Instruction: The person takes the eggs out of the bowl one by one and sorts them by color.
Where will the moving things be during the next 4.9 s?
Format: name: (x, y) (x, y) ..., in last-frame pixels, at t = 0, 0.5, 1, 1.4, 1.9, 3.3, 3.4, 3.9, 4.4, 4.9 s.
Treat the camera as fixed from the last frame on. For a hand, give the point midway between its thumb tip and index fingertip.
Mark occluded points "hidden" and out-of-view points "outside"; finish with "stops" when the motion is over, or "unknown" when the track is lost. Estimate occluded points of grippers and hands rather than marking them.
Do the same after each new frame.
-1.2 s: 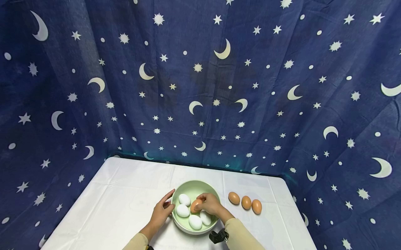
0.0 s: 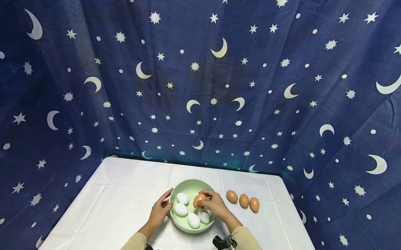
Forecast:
brown egg: (200, 201) (210, 196) (237, 194) (256, 197) (268, 198) (265, 206) stops
right hand: (199, 199) (210, 194) (238, 191) (257, 193) (270, 196) (268, 205) stops

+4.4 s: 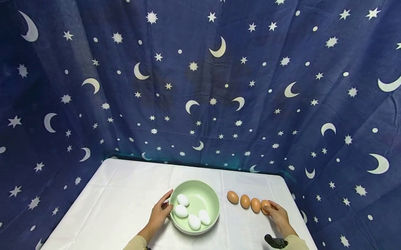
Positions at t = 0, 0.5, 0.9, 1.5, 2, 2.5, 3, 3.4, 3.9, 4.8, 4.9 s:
right hand: (268, 205) (270, 203) (266, 191) (228, 181) (200, 187) (188, 195) (183, 199) (182, 199) (183, 199) (185, 194) (185, 193)

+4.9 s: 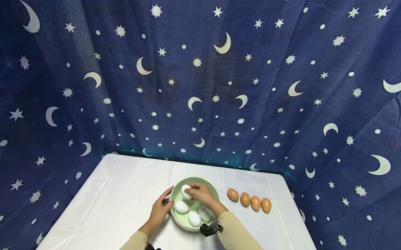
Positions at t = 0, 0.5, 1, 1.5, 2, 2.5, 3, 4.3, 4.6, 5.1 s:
white egg: (187, 192) (193, 195) (197, 204) (204, 207) (211, 206) (221, 206) (235, 208) (268, 227) stops
right hand: (186, 190) (193, 192) (197, 201) (204, 204) (211, 202) (222, 202) (237, 205) (272, 225) stops

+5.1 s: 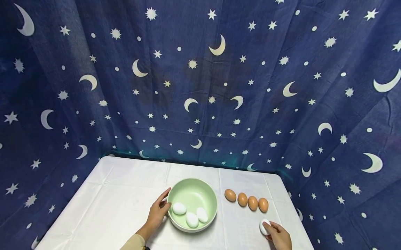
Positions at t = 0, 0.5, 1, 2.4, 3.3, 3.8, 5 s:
white egg: (202, 215) (202, 215) (202, 215) (202, 215) (201, 215) (200, 213) (200, 203)
right hand: (269, 225) (269, 225) (270, 223) (201, 208) (200, 214) (199, 213) (200, 199)

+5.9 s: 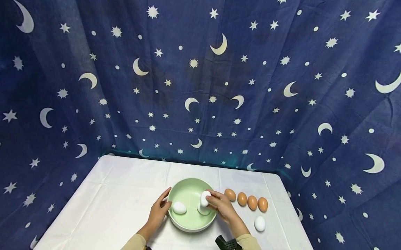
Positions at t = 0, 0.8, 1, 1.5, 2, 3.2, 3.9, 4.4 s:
white egg: (206, 199) (228, 204) (233, 209) (246, 216) (255, 217) (271, 225) stops
right hand: (208, 195) (231, 200) (236, 205) (248, 213) (259, 214) (274, 222) stops

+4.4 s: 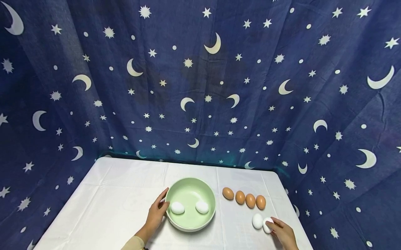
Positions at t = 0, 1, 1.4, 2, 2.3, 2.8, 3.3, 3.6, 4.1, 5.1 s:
white egg: (202, 207) (202, 207) (202, 207) (192, 210) (192, 207) (191, 207) (189, 205) (188, 203) (190, 200) (200, 200)
right hand: (271, 221) (214, 197) (198, 202) (198, 211) (198, 209) (198, 208) (197, 205) (196, 203) (197, 200) (209, 195)

